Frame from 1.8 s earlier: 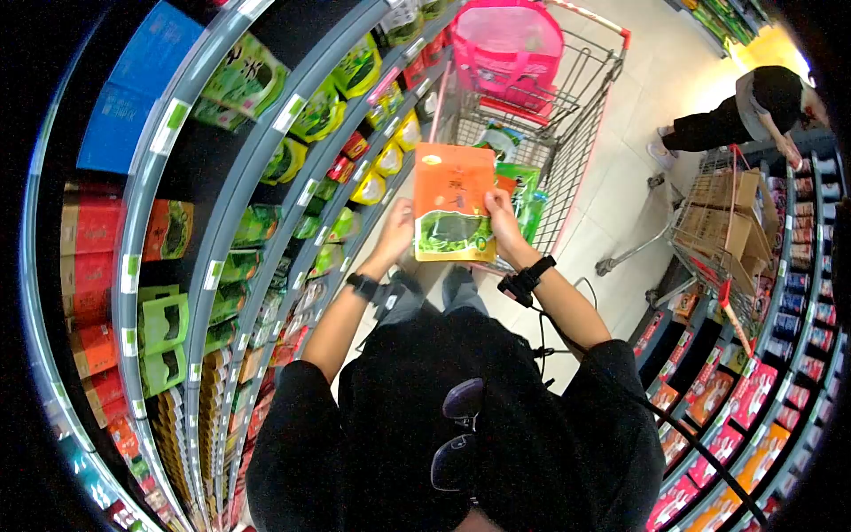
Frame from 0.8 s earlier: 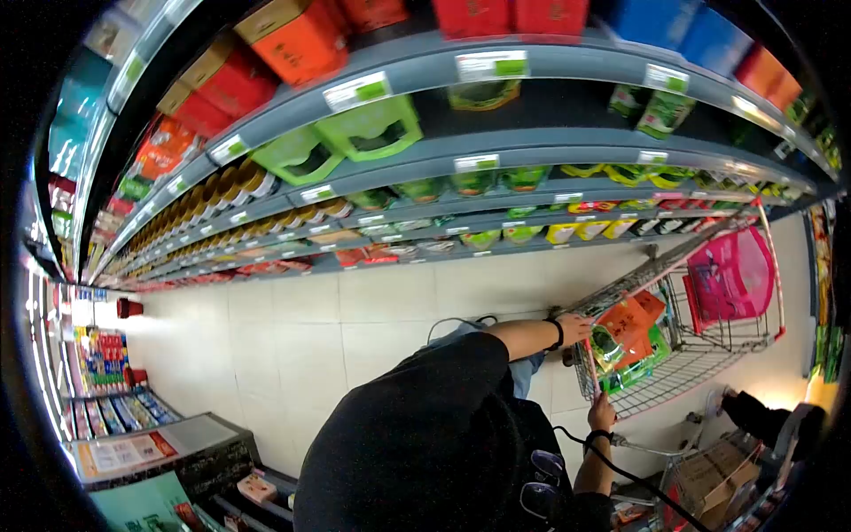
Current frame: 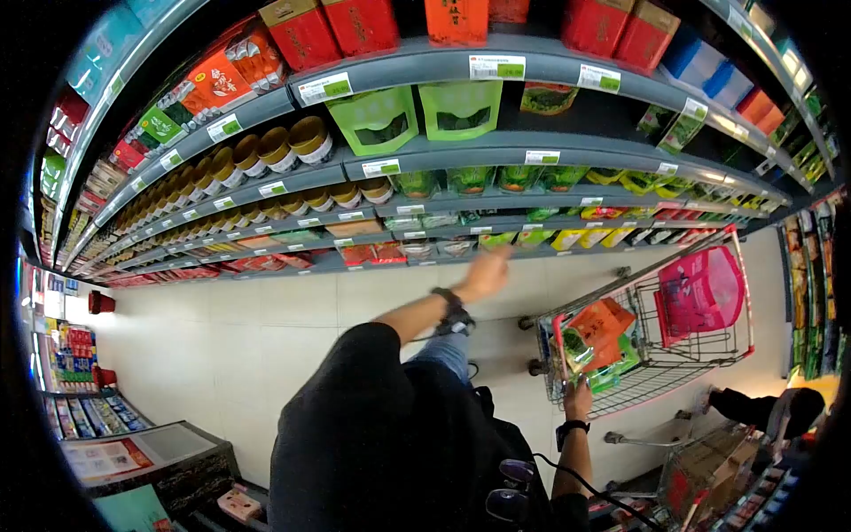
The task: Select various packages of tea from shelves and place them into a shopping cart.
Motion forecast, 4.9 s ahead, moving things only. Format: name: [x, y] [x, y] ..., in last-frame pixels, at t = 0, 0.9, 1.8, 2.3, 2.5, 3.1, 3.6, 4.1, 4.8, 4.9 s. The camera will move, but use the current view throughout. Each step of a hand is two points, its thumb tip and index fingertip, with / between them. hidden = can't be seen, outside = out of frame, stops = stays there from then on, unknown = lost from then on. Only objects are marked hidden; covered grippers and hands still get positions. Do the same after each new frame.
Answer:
light green tea pouch with window: [460, 109] [458, 110] [471, 115] [511, 138] [521, 185] [613, 345] [606, 377] hidden hidden hidden
light green tea pouch with window: [375, 121] [375, 121] [376, 122] [361, 121] [360, 149] [550, 284] [596, 338] hidden hidden hidden
left hand: [501, 269]/[509, 252] [432, 117]/[429, 115] [355, 128]/[329, 118] [336, 128]/[341, 136] [329, 142]/[338, 146] [554, 261]/[549, 264] [590, 320]/[605, 311] [392, 163]/[387, 145] [363, 138]/[359, 125] [365, 140]/[359, 126]
right hand: [573, 383]/[583, 377] [478, 93]/[493, 81] [493, 89]/[495, 80] [554, 132]/[546, 128] [560, 175]/[549, 176] [634, 353]/[629, 350] [621, 392]/[631, 395] [532, 211]/[532, 192] [427, 99]/[433, 87] [438, 103]/[445, 90]

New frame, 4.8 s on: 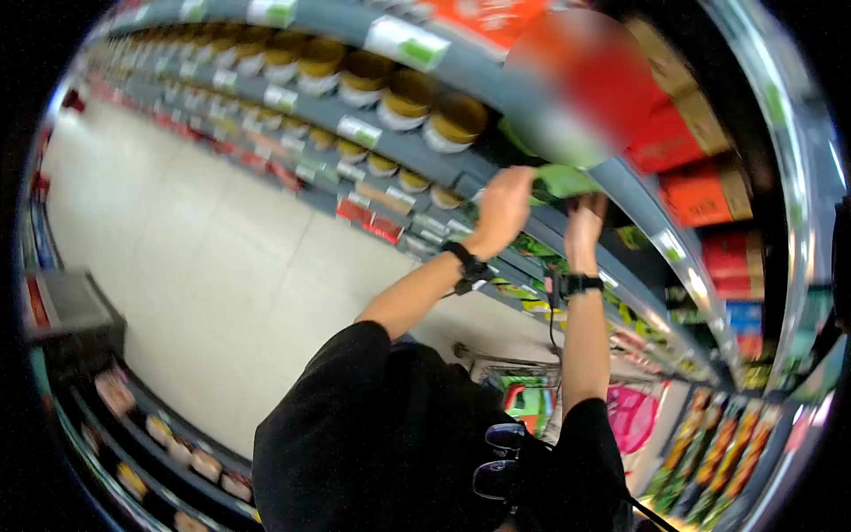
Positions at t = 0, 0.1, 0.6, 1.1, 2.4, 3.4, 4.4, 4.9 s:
light green tea pouch with window: [561, 181] [580, 199] [550, 294] [494, 417] [620, 500] [634, 517] [622, 522] [624, 529]
left hand: [523, 188]/[530, 172] [535, 202]/[542, 186] [527, 306]/[524, 285] [491, 443]/[491, 403] [616, 501]/[618, 483] [632, 513]/[632, 501] unknown
right hand: [586, 189]/[593, 179] [593, 204]/[603, 194] [578, 316]/[582, 298] [497, 425]/[503, 400] outside/[619, 512] outside/[614, 515] outside/[605, 523] outside/[602, 523]

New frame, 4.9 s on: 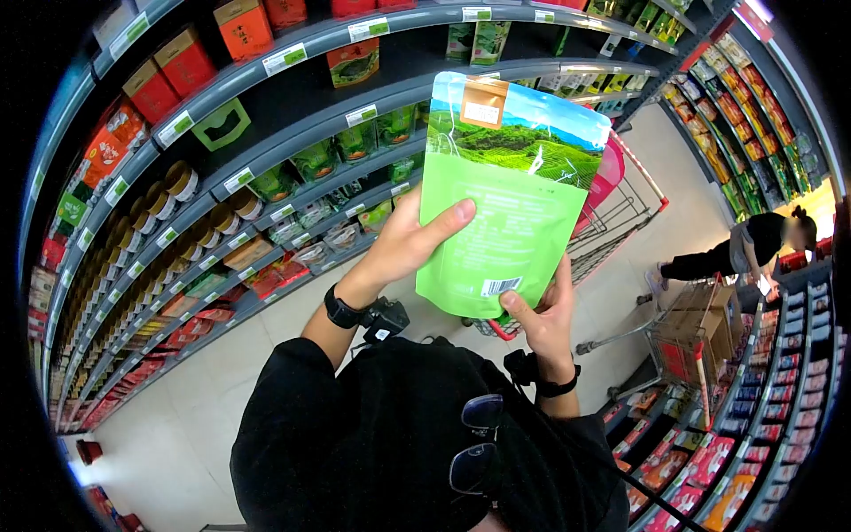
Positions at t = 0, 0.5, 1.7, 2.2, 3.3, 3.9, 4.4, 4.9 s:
light green tea pouch with window: hidden hidden hidden hidden [482, 236] [528, 192] [429, 111] [322, 109]
light green tea pouch with window: [505, 197] [382, 168] [230, 140] [230, 146] [224, 136] stops
left hand: [469, 207]/[476, 182] [424, 225]/[381, 174] [200, 144]/[194, 139] [203, 149]/[196, 141] [364, 160]/[368, 151] [477, 172]/[477, 160] [403, 147]/[393, 115] [315, 195]/[319, 166]
right hand: [506, 291]/[537, 238] [432, 250]/[420, 217] [245, 115]/[247, 108] [245, 115]/[248, 112] [511, 233]/[516, 238] [540, 208]/[538, 201] [466, 140]/[482, 119] [345, 125]/[352, 119]

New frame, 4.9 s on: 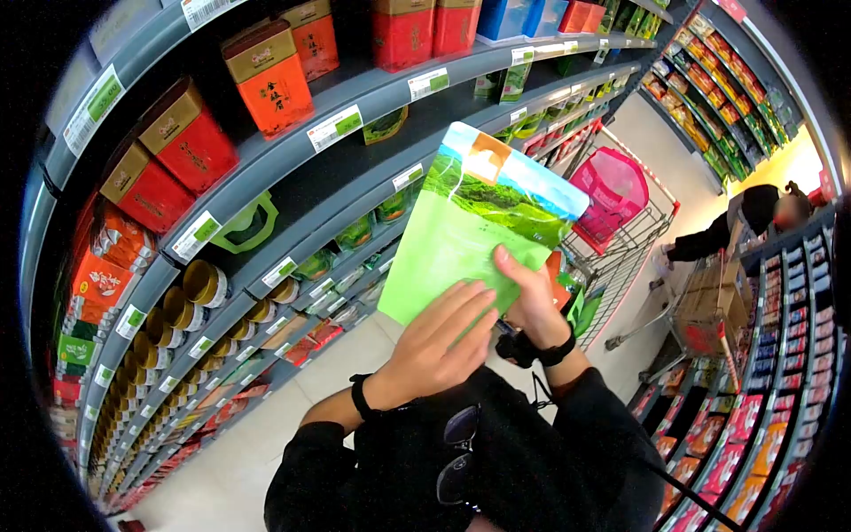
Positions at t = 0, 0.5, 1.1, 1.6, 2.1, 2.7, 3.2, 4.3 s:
light green tea pouch with window: [582, 306] [582, 306] [582, 306] [582, 306] [582, 306] [582, 306] [582, 306] [526, 220]
light green tea pouch with window: [476, 233] [480, 235] [340, 261] [275, 253] [249, 237] stops
left hand: [482, 333]/[493, 308] [423, 317]/[423, 287] [398, 321]/[369, 269] [256, 266]/[242, 251] [216, 261]/[210, 258] [234, 262]/[225, 260] [423, 275]/[427, 263] [568, 252]/[553, 223]
right hand: [499, 247]/[486, 228] [500, 249]/[480, 226] [363, 315]/[347, 257] [277, 251]/[274, 220] [253, 227]/[250, 190] [266, 229]/[270, 201] [564, 251]/[566, 245] [566, 283]/[577, 247]

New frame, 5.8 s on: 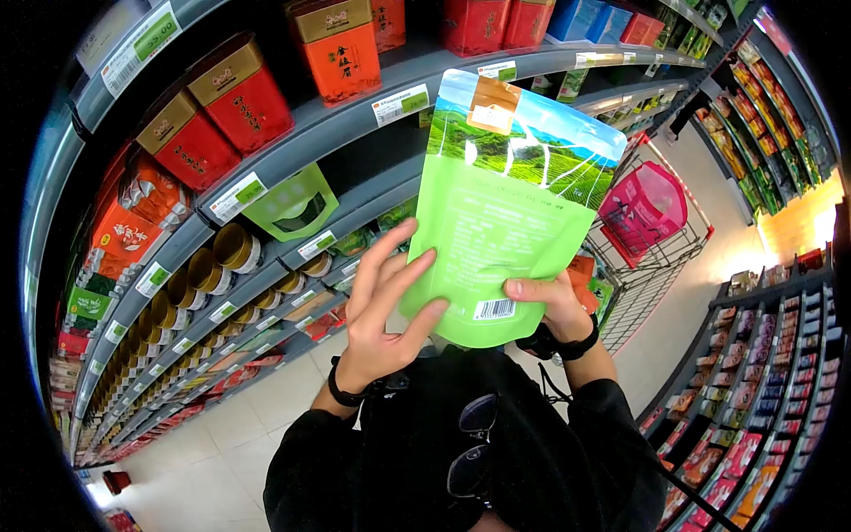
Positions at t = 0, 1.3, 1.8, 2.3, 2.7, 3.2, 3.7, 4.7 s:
light green tea pouch with window: [512, 213] [382, 152] [357, 151] [358, 150] [350, 152] [351, 141] stops
light green tea pouch with window: [673, 283] [673, 283] [673, 283] [673, 283] [673, 283] [673, 283] [623, 308] [648, 213]
left hand: [433, 299]/[428, 252] [372, 289]/[375, 281] [357, 327]/[362, 321] [357, 326]/[363, 318] [364, 320]/[369, 312] [482, 286]/[484, 283] [578, 281]/[575, 282] [611, 257]/[600, 228]
right hand: [506, 284]/[487, 238] [390, 143]/[402, 120] [356, 129]/[360, 110] [358, 123]/[361, 106] [357, 119]/[357, 106] [559, 208]/[561, 191] [603, 320]/[610, 323] [628, 278]/[623, 254]

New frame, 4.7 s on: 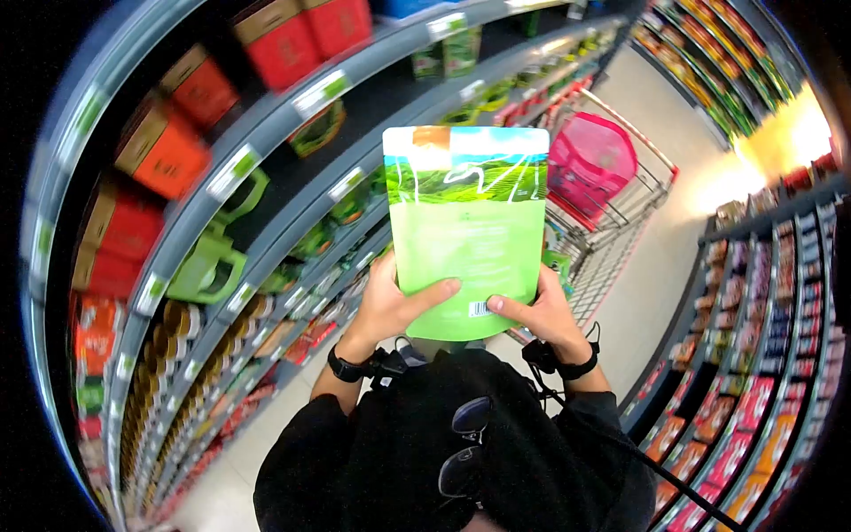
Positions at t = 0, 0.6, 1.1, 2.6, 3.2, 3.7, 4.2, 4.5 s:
light green tea pouch with window: [467, 230] [271, 283] [229, 308] [238, 213] [243, 217] [241, 206] stops
left hand: [453, 283]/[443, 245] [298, 316]/[251, 270] [268, 311]/[264, 283] [276, 333]/[278, 321] [278, 332]/[281, 323] [293, 322]/[298, 313] [437, 299]/[442, 294] [468, 297]/[468, 293]
right hand: [492, 299]/[492, 265] [337, 318]/[335, 292] [293, 295]/[294, 246] [240, 201]/[239, 182] [249, 204]/[245, 170] [274, 204]/[274, 182] [543, 298]/[548, 293] [555, 297]/[562, 298]

